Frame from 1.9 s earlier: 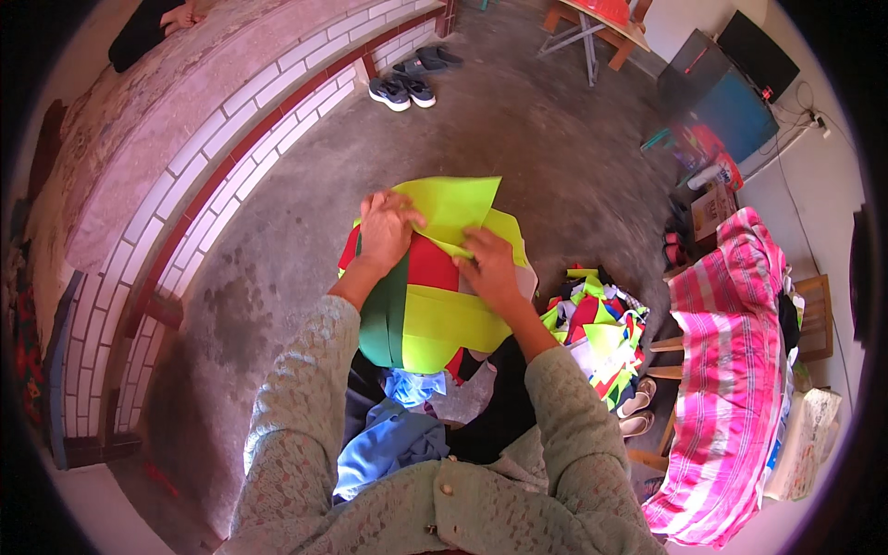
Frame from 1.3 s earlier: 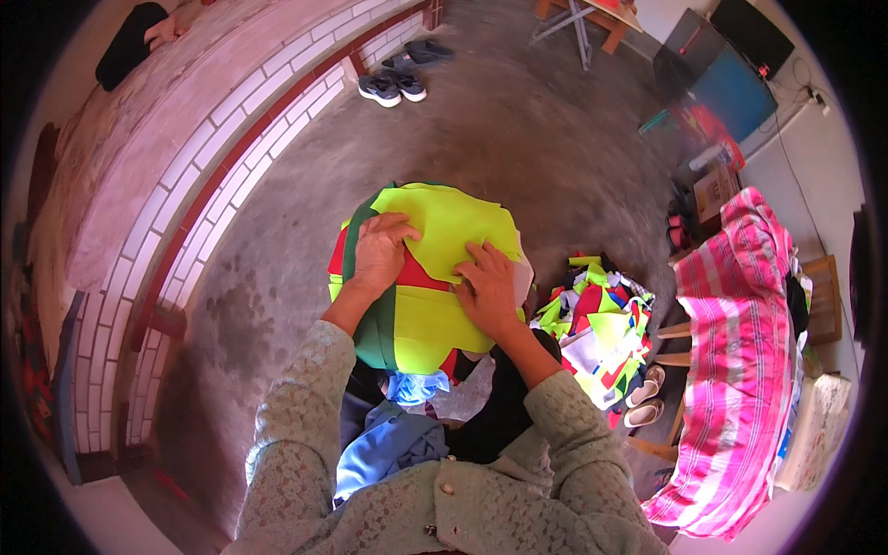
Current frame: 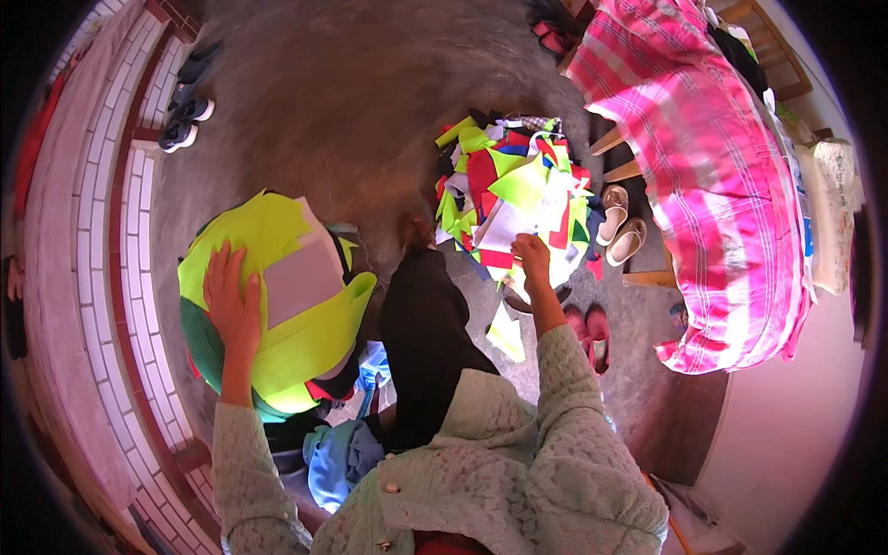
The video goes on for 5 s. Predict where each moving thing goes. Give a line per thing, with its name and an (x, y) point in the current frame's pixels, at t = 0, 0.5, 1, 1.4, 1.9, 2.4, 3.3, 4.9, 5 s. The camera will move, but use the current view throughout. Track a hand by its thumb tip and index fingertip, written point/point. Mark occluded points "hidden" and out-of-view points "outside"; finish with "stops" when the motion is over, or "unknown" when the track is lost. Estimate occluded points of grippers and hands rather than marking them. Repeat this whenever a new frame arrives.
neon yellow-green fabric piece: (522, 185) (522, 185) (522, 186) (568, 221) (559, 254) (253, 421) (292, 402) (242, 391) (242, 391)
long whitish fabric strip: (505, 226) (505, 226) (506, 224) (562, 245) (547, 354) (277, 529) (353, 409) (311, 486) (307, 490)
left hand: (252, 279)/(241, 251) (251, 282)/(236, 259) (252, 281)/(237, 259) (257, 277)/(242, 252) (273, 261)/(256, 236) (230, 392)/(272, 348) (279, 382)/(276, 359) (370, 420)/(361, 385) (360, 417)/(352, 384)
right hand: (517, 239)/(516, 236) (518, 222)/(540, 229) (531, 206)/(532, 212) (591, 224)/(585, 220) (610, 234)/(594, 222) (300, 368)/(277, 342) (435, 320)/(418, 285) (380, 392)/(363, 351) (378, 397)/(361, 356)

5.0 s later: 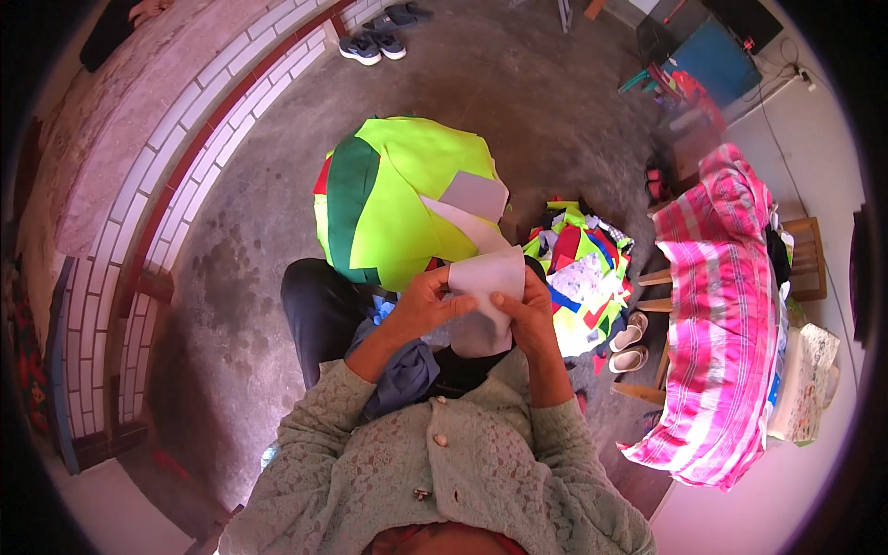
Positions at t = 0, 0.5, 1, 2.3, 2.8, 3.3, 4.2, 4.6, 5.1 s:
long whitish fabric strip: (484, 284) (491, 296) (494, 225) (454, 222) (459, 219) (457, 219) (449, 227) (468, 210) (468, 210)
left hand: (474, 302)/(477, 279) (477, 330)/(490, 299) (452, 296)/(456, 282) (424, 269)/(422, 257) (426, 265)/(422, 257) (430, 259)/(424, 249) (405, 262)/(397, 240) (444, 229)/(441, 196) (448, 226)/(448, 186)
right hand: (498, 295)/(498, 265) (518, 266)/(499, 250) (531, 174)/(533, 151) (498, 163)/(507, 164) (498, 162)/(503, 162) (498, 176)/(506, 185) (450, 196)/(475, 163) (442, 197)/(468, 163) (455, 198)/(472, 168)

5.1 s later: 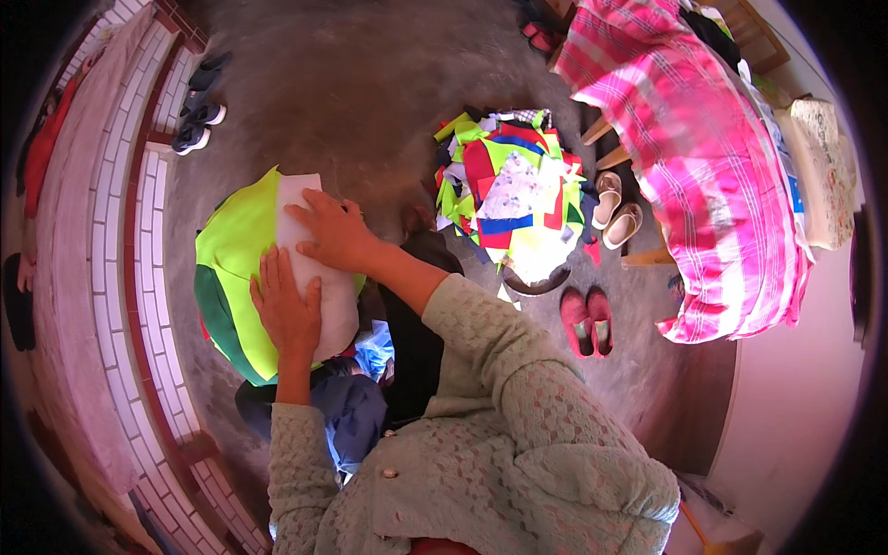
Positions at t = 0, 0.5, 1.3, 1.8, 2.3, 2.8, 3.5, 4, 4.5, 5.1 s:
white patterned fabric piece: (512, 189) (512, 189) (510, 193) (514, 193) (565, 196) (494, 151) (223, 345) stops
red rectangular fabric strip: (495, 240) (495, 240) (495, 240) (494, 234) hidden hidden (226, 361) (221, 364) (220, 369) (214, 377)
dark blue fabric piece: (505, 223) (505, 223) (505, 223) (506, 223) hidden hidden (236, 372) (235, 379) (239, 369) (229, 380)
left hand: (313, 280)/(283, 249) (311, 285)/(281, 254) (313, 287)/(278, 263) (315, 288)/(281, 262) (317, 285)/(285, 255) (314, 288)/(274, 262) (251, 339)/(266, 318) (243, 343)/(260, 314) (281, 336)/(283, 323) (272, 330)/(278, 318)
right hand: (301, 248)/(297, 205) (485, 208)/(485, 201) (513, 218)/(529, 224) (520, 202)/(529, 205) (580, 182)/(577, 183) (503, 139)/(509, 113) (292, 326)/(285, 313) (282, 331)/(277, 312) (282, 316)/(285, 304) (272, 332)/(265, 309)

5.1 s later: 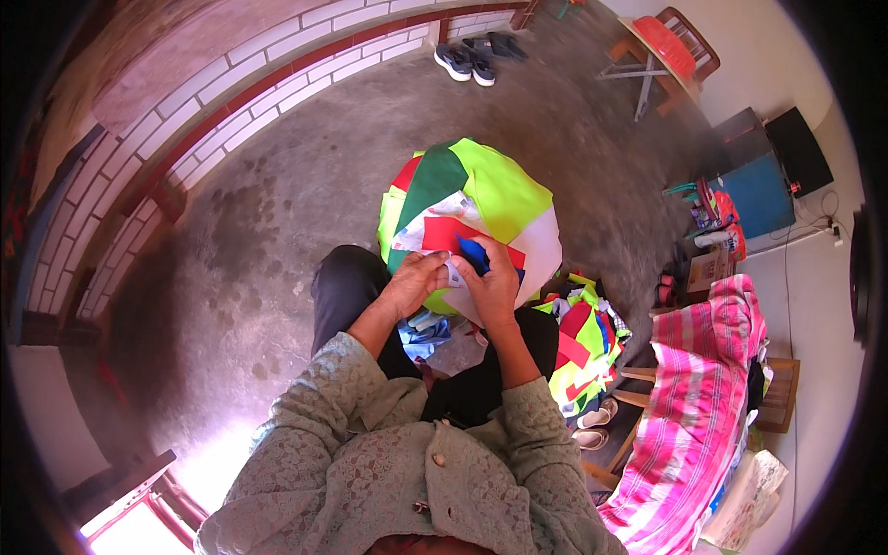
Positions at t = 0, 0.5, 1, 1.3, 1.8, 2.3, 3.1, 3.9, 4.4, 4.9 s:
white patterned fabric piece: (437, 216) (435, 219) (468, 266) (462, 263) (481, 205) (443, 194) (430, 196) (460, 196) (453, 194) (453, 194)
red rectangular fabric strip: (458, 234) (460, 235) (557, 279) (547, 313) (548, 311) (548, 312) (545, 311) (543, 308) (527, 309) (518, 289)
dark blue fabric piece: (475, 255) (509, 278) (543, 328) (535, 351) (532, 349) (533, 350) (529, 350) (527, 345) (517, 346) (523, 325)
left hand: (443, 252)/(453, 252) (439, 246)/(454, 246) (439, 242)/(449, 238) (443, 245)/(445, 236) (476, 202)/(480, 185) (430, 185)/(424, 163) (412, 180)/(401, 153) (452, 252)/(458, 224) (539, 330)/(538, 297) (506, 288)/(509, 284)
right hand: (458, 257)/(475, 243) (457, 252)/(466, 245) (590, 279)/(575, 262) (580, 312)/(568, 297) (576, 309)/(564, 297) (577, 309)/(563, 297) (575, 308)/(562, 297) (566, 303)/(558, 296) (536, 304)/(527, 302) (545, 301)/(538, 302)

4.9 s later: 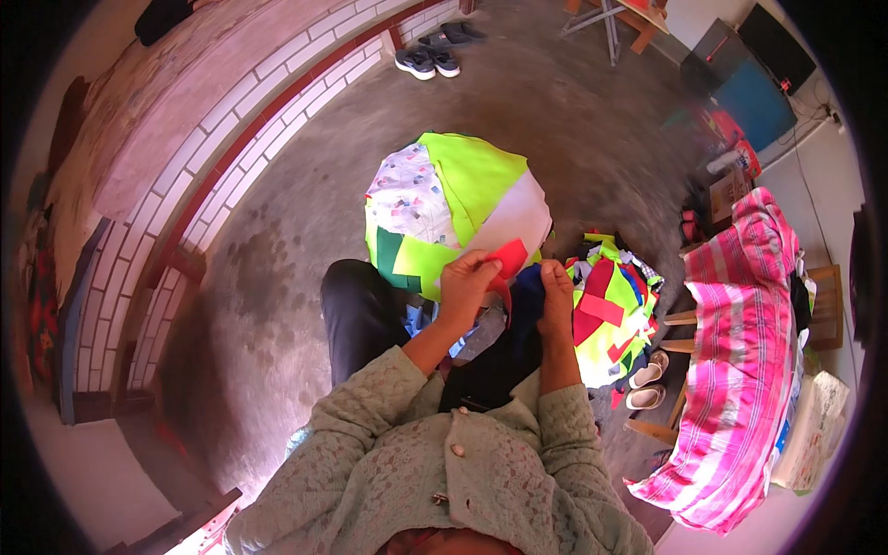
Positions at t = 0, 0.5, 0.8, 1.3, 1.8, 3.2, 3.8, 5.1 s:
red rectangular fabric strip: (506, 259) (409, 249) (407, 236) (414, 239) (422, 245) (412, 239) stops
dark blue fabric piece: (527, 294) (526, 299) (527, 299) (525, 300) (525, 297) (527, 292) (511, 251) (513, 236)
left hand: (495, 262)/(498, 257) (398, 237)/(392, 220) (402, 234)/(388, 213) (419, 243)/(390, 211) (427, 250)/(405, 226) (479, 270)/(482, 248) (476, 272)/(480, 244) (468, 271)/(474, 250)
right hand: (543, 265)/(537, 268) (553, 261)/(545, 264) (552, 260)/(545, 265) (549, 261)/(543, 266) (548, 261)/(540, 265) (537, 270)/(541, 260) (532, 214)/(535, 201) (520, 229)/(531, 203)

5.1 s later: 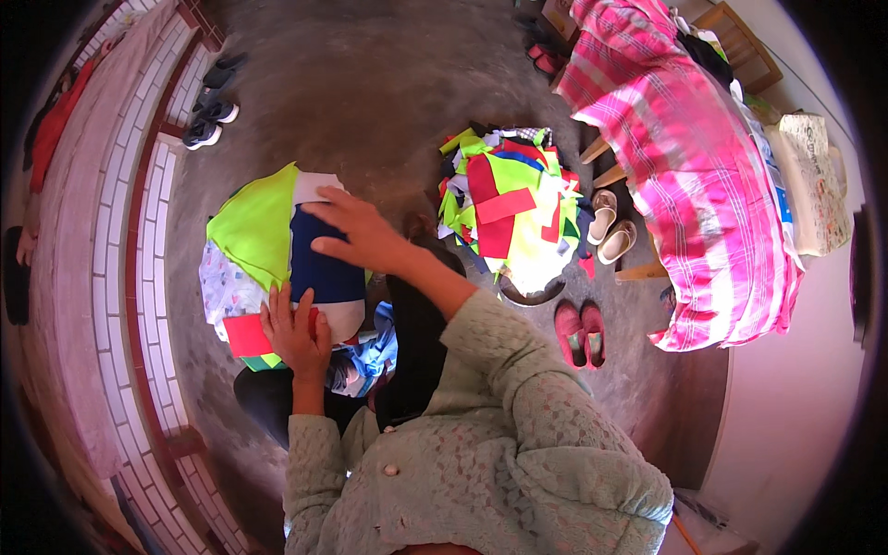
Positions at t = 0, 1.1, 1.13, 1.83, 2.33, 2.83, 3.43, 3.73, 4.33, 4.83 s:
neon yellow-green fabric piece: (516, 178) (516, 178) (516, 178) (519, 173) (532, 167) (538, 172) (507, 140) (428, 270) (414, 338) (279, 346)
bunch of red fabric pieces: (497, 208) (497, 208) (497, 208) (504, 204) (546, 198) (555, 188) (527, 191) (448, 268) (437, 298) (417, 291)
left hand: (320, 313)/(310, 291) (313, 333)/(298, 310) (314, 333)/(298, 310) (314, 334)/(300, 310) (316, 324)/(306, 304) (320, 319)/(312, 298) (329, 314)/(310, 287) (372, 315)/(317, 273) (393, 342)/(396, 335) (282, 333)/(283, 327)
right hand: (325, 242)/(318, 208) (514, 229)/(530, 228) (514, 228)/(529, 228) (516, 198)/(516, 202) (568, 192)/(571, 186) (569, 173)/(569, 159) (569, 134)/(551, 114) (496, 222)/(493, 220) (464, 291)/(442, 279) (457, 292)/(447, 289)

